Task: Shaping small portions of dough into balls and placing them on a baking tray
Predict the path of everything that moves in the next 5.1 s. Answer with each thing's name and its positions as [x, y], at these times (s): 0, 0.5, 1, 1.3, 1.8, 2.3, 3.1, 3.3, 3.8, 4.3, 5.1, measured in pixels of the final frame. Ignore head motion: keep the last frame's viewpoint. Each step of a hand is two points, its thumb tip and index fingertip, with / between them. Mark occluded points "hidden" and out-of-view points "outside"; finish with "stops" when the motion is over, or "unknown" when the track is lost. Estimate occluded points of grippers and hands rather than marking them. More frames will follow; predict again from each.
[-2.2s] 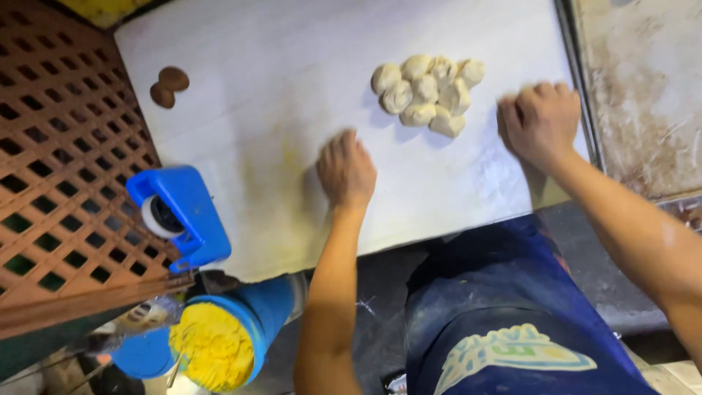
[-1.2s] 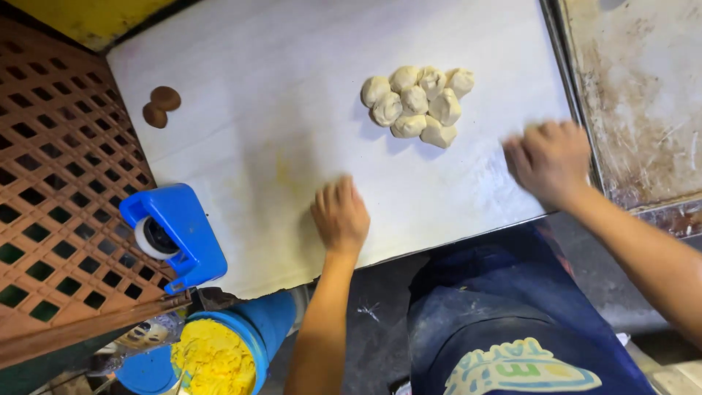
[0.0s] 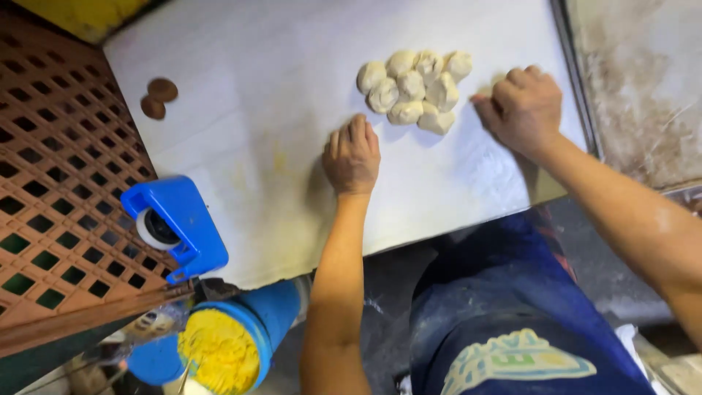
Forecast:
pale dough ball: hidden hidden hidden [401, 182] [689, 57] outside stops
pale dough ball: [490, 90] [490, 110] [478, 119] [517, 167] hidden hidden outside stops
pale dough ball: [458, 65] [458, 65] [458, 65] [458, 65] [458, 65] [458, 65] [459, 70] [443, 64] [500, 131] [501, 139] [491, 142]
left hand: [365, 124]/[363, 118] [367, 127]/[364, 120] [373, 127]/[373, 120] [402, 194]/[395, 164] [678, 53]/outside outside [378, 190]/[375, 182] [381, 192]/[378, 187] [357, 143]/[350, 134] [383, 72]/[357, 74] [394, 209]/[388, 209]
right hand: [473, 97]/[508, 108] [477, 121]/[502, 129] [480, 128]/[490, 130] [531, 183]/[520, 159] unknown

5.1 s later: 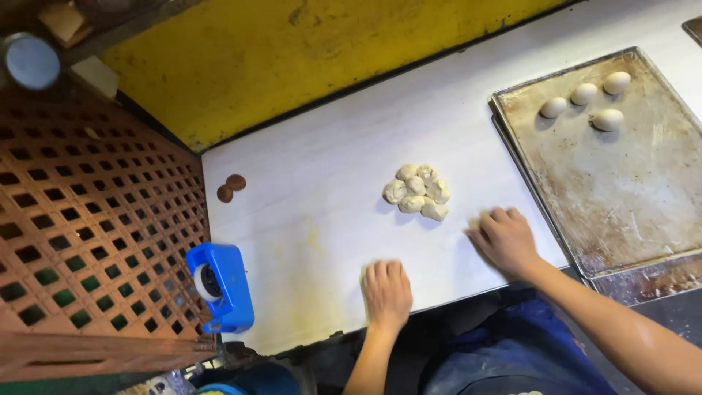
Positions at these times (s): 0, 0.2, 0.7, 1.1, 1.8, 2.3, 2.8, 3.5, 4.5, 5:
pale dough ball: [477, 223] [485, 207] [491, 223] [469, 214] [497, 243] [486, 223] [474, 211] [498, 213] [646, 103] [652, 97]
left hand: [404, 272]/[399, 272] [379, 240]/[376, 236] [376, 261]/[375, 259] [393, 242]/[391, 239] [383, 274]/[384, 266] [385, 244]/[382, 237] [387, 232]/[384, 227] [383, 248]/[382, 248] [588, 143]/[587, 121] [575, 144]/[574, 122]
right hand: [467, 230]/[487, 232] [477, 212]/[496, 219] [482, 232]/[500, 236] [463, 219]/[479, 222] [486, 245]/[502, 247] [479, 230]/[497, 232] [469, 220]/[486, 220] [481, 227]/[499, 231] [640, 117]/[657, 112] [614, 124]/[633, 110]

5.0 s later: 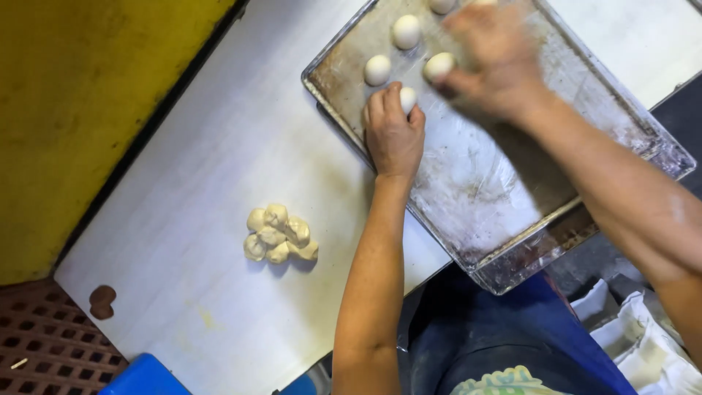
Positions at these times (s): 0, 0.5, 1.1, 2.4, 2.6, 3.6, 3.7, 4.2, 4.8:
pale dough ball: [296, 230] [296, 230] [345, 225] hidden hidden [367, 246] [353, 229] [360, 234] [331, 220]
left hand: [414, 105]/[400, 81] [378, 265]/[371, 258] [245, 275]/[233, 268] [259, 318]/[259, 311] [252, 316]/[246, 311] [272, 333]/[269, 323] [259, 319]/[254, 311] [264, 317]/[262, 309] [263, 281]/[264, 279]
right hand: [451, 59]/[466, 33] [406, 114]/[409, 95] [336, 232]/[341, 221] [331, 235]/[347, 233] [351, 225]/[370, 228] [357, 255]/[375, 250] [344, 240]/[366, 238] [344, 246]/[369, 244] [333, 221]/[345, 221]

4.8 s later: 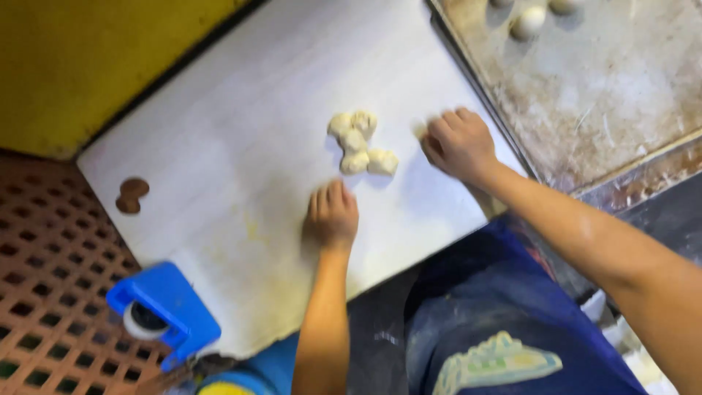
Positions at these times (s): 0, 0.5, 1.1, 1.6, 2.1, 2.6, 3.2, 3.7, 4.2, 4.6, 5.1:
pale dough ball: [422, 132] [490, 158] [624, 48] [615, 48] stops
pale dough ball: hidden [371, 212] [577, 81] [585, 66] stops
pale dough ball: [382, 162] [382, 162] [382, 162] [386, 152] [460, 169] [461, 177] [451, 158] [452, 160] [454, 161] [455, 163] [448, 154]
pale dough ball: [354, 162] [354, 162] [354, 162] [354, 162] [324, 239] hidden hidden hidden hidden hidden hidden
pale dough ball: [353, 140] [353, 140] [353, 140] [353, 140] [333, 226] [339, 215] [338, 145] stops
left hand: [342, 181]/[342, 180] [388, 217]/[377, 193] [594, 84]/[591, 53] [371, 176]/[364, 172] [332, 238]/[320, 237] [348, 225]/[326, 227] [343, 215]/[327, 207] [329, 205]/[320, 196] [331, 219]/[327, 209] [339, 231]/[336, 220] [337, 223]/[336, 213]
right hand: [427, 131]/[442, 131] [497, 167]/[496, 137] [617, 65]/[630, 28] [408, 168]/[405, 140] [442, 183]/[459, 166] [455, 188]/[458, 169] [440, 175]/[454, 162] [429, 133]/[452, 134] [444, 142]/[466, 142] [444, 172]/[464, 166] [436, 163]/[458, 160]

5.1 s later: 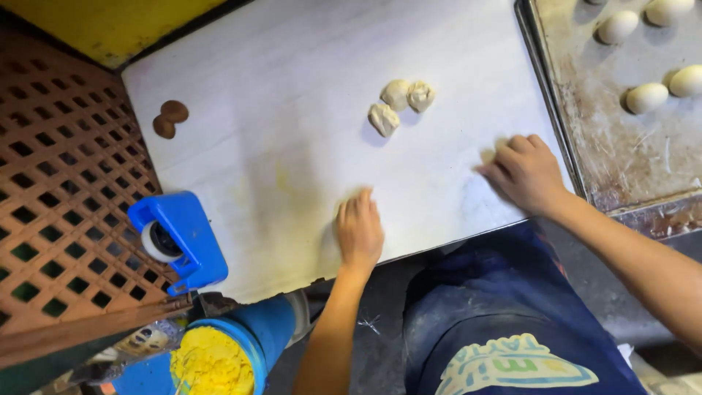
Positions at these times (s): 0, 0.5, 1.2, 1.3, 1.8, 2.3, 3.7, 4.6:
pale dough ball: [687, 81] [687, 81] [687, 81] [687, 81] outside stops
pale dough ball: [494, 151] [497, 149] [509, 163] [549, 167] outside [695, 160] hidden outside
pale dough ball: hidden hidden [378, 187] [442, 177] [659, 98] [650, 96] stops
pale dough ball: [383, 120] [383, 120] [383, 120] [383, 120] [383, 120] [383, 120] hidden [350, 205]
pale dough ball: [420, 95] [420, 95] [420, 95] [420, 95] [420, 95] [420, 95] hidden [492, 157]
left hand: [369, 196]/[370, 185] [372, 184]/[369, 172] [394, 196]/[390, 170] [463, 188]/[455, 162] [684, 134]/outside [661, 103]/[676, 74] [356, 176]/[352, 182] [362, 204]/[359, 196]
right hand: [480, 158]/[502, 159] [485, 158]/[502, 156] [515, 176]/[507, 151] [549, 181]/[547, 152] outside [675, 174]/[677, 147] [460, 163]/[461, 131] [478, 159]/[500, 164]

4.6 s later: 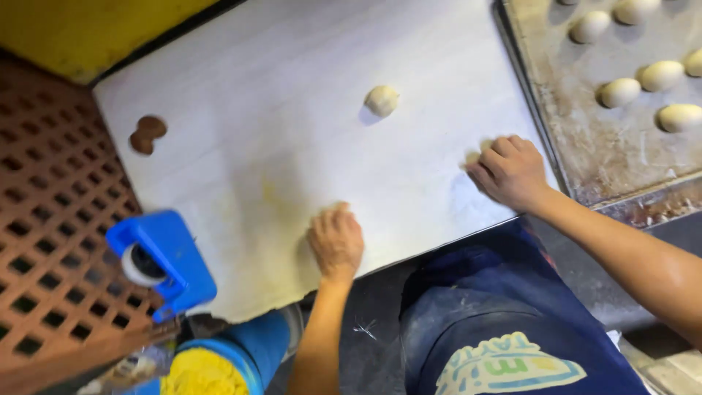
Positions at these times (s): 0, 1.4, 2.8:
pale dough ball: [339, 208] hidden [378, 200]
pale dough ball: [476, 155] [451, 110] [490, 168]
left hand: [351, 207]/[348, 198] [360, 155]/[355, 147] [383, 210]/[379, 182]
right hand: [463, 157]/[484, 161] [438, 124]/[460, 126] [498, 186]/[490, 159]

